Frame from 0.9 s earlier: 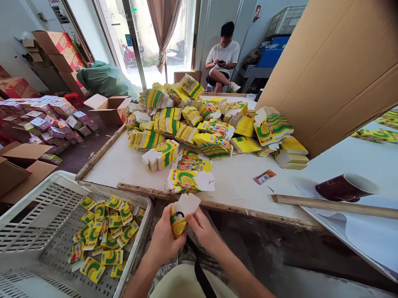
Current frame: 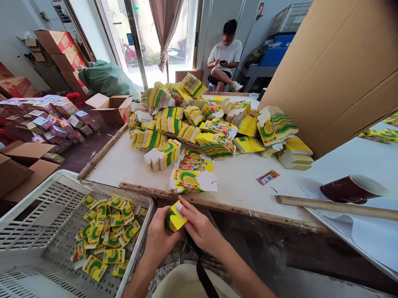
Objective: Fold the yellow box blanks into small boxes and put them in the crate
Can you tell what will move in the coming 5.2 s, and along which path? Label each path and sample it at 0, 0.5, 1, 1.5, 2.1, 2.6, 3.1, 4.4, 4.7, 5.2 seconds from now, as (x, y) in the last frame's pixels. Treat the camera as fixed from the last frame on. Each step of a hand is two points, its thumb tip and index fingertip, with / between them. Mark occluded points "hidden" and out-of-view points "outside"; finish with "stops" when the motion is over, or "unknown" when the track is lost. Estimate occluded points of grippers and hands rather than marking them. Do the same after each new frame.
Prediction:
yellow box blank: (193, 180) (193, 180) (190, 180) (171, 210) (175, 208) (180, 218) (184, 222) (180, 222) (174, 221) (174, 223)
left hand: (177, 226)/(174, 209) (179, 231)/(177, 210) (146, 218)/(138, 207) (170, 205)/(176, 199) (169, 211)/(172, 205) (187, 240)/(179, 207) (192, 237)/(180, 212) (183, 233)/(180, 214) (176, 231)/(173, 212) (167, 222)/(167, 217)
right hand: (184, 221)/(174, 209) (183, 227)/(178, 214) (196, 186)/(198, 183) (179, 222)/(185, 222) (186, 215)/(184, 217) (190, 219)/(185, 212) (191, 216)/(177, 211) (188, 226)/(183, 221) (180, 226)/(175, 218) (176, 227)/(176, 202)

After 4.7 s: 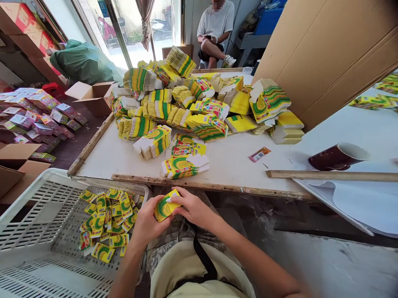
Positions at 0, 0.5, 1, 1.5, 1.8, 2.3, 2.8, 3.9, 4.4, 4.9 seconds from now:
yellow box blank: (185, 165) (185, 165) (180, 166) (180, 166) (179, 166) (176, 167) (164, 179) (163, 184) (168, 186) (158, 189)
left hand: (170, 215)/(166, 198) (161, 208)/(161, 203) (141, 205)/(139, 198) (186, 200)/(184, 190) (179, 176)/(179, 172) (176, 172)/(176, 173) (158, 176)/(164, 168) (155, 179)/(169, 174) (165, 185)/(173, 181) (154, 186)/(162, 184)
right hand: (173, 210)/(168, 203) (170, 211)/(168, 188) (191, 171)/(190, 166) (190, 170)/(192, 167) (189, 177)/(185, 178) (188, 174)/(189, 173) (176, 191)/(180, 189) (171, 199)/(176, 197) (174, 203)/(172, 203) (166, 212)/(165, 197)

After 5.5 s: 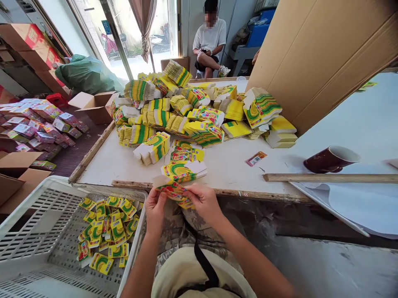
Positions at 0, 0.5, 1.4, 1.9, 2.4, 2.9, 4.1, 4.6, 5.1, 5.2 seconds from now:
yellow box blank: (173, 192) (176, 196) (178, 204) (176, 208) (131, 199) hidden hidden hidden hidden hidden
yellow box blank: (184, 169) (184, 169) (184, 169) (184, 169) (184, 169) (176, 172) (180, 170) (174, 167) (159, 198) (157, 194)
left hand: (167, 191)/(165, 186) (154, 210)/(161, 177) (183, 217)/(180, 195) (177, 218)/(175, 202) (139, 207)/(127, 196) (171, 205)/(167, 193) (178, 184)/(175, 172) (171, 184)/(158, 170) (153, 193)/(157, 181) (150, 191)/(158, 181)
right hand: (184, 191)/(181, 194) (189, 193)/(181, 194) (176, 216)/(172, 192) (187, 212)/(180, 209) (180, 186)/(181, 170) (188, 175)/(183, 168) (190, 176)/(188, 171) (184, 176)/(189, 171) (170, 211)/(177, 198) (169, 214)/(176, 200)

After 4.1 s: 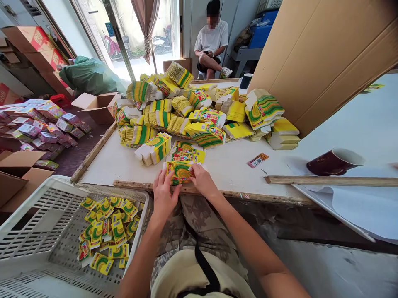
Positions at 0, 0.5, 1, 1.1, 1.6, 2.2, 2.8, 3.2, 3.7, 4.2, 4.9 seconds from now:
yellow box blank: (180, 171) (175, 169) (160, 199) (158, 195) (167, 187) (175, 206) (178, 202) (174, 204) (173, 201) hidden hidden
yellow box blank: hidden hidden (184, 170) (184, 170) (184, 170) (184, 170) (184, 170) (184, 170) (184, 170) (180, 171) (158, 198)
left hand: (179, 186)/(176, 174) (171, 185)/(158, 171) (154, 194)/(157, 182) (151, 192)/(159, 182) (161, 195)/(164, 184) (183, 222)/(177, 192) (180, 215)/(177, 196) (178, 211)/(172, 196) (174, 210)/(170, 194) (148, 202)/(142, 194) (150, 195)/(157, 187)
right hand: (191, 178)/(189, 173) (185, 177)/(190, 173) (170, 213)/(177, 200) (170, 215)/(176, 201) (176, 197)/(180, 197) (179, 208)/(172, 209) (175, 209)/(170, 188) (181, 207)/(172, 203) (176, 207)/(173, 187) (187, 173)/(188, 171) (167, 215)/(172, 208)

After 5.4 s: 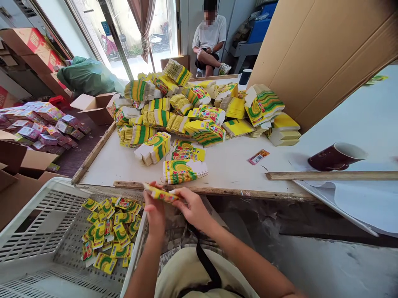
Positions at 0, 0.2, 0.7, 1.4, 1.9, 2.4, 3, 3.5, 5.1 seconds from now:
yellow box blank: (160, 195) (163, 196) (173, 201) (181, 207) (174, 201) (176, 209) (132, 207) hidden hidden
yellow box blank: (185, 169) (185, 169) (185, 169) (185, 169) (185, 169) (185, 169) (185, 169) (179, 170) (168, 199)
left hand: (148, 201)/(159, 189) (161, 194)/(164, 191) (181, 214)/(174, 194) (179, 212)/(177, 196) (174, 208)/(168, 193) (178, 222)/(173, 196) (143, 213)/(132, 199) (164, 211)/(161, 200) unknown
right hand: (173, 202)/(170, 198) (177, 195)/(175, 198) (177, 203)/(172, 194) (175, 200)/(170, 194) (177, 204)/(166, 200) (179, 218)/(176, 219) (186, 188)/(185, 177) (190, 174)/(189, 168) (177, 208)/(178, 205)

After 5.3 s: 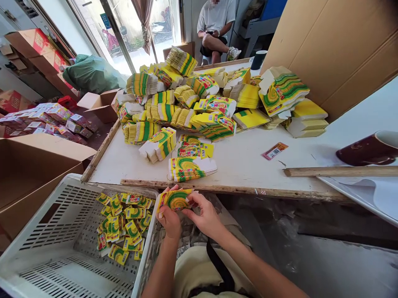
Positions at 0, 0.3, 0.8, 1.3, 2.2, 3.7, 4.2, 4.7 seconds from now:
yellow box blank: (176, 199) (168, 200) (169, 197) (182, 199) (195, 211) (136, 219) (137, 214) (137, 214)
left hand: (161, 202)/(170, 188) (161, 198)/(170, 192) (152, 205)/(170, 193) (147, 200)/(149, 184) (196, 222)/(194, 201) (140, 228)/(128, 215) (182, 213)/(177, 200) (191, 207)/(187, 194)
right hand: (184, 209)/(186, 206) (178, 214)/(184, 215) (182, 208)/(182, 202) (198, 198)/(197, 201) (193, 205)/(186, 189) (195, 174)/(195, 164) (195, 169)/(196, 166) (194, 174)/(195, 172)

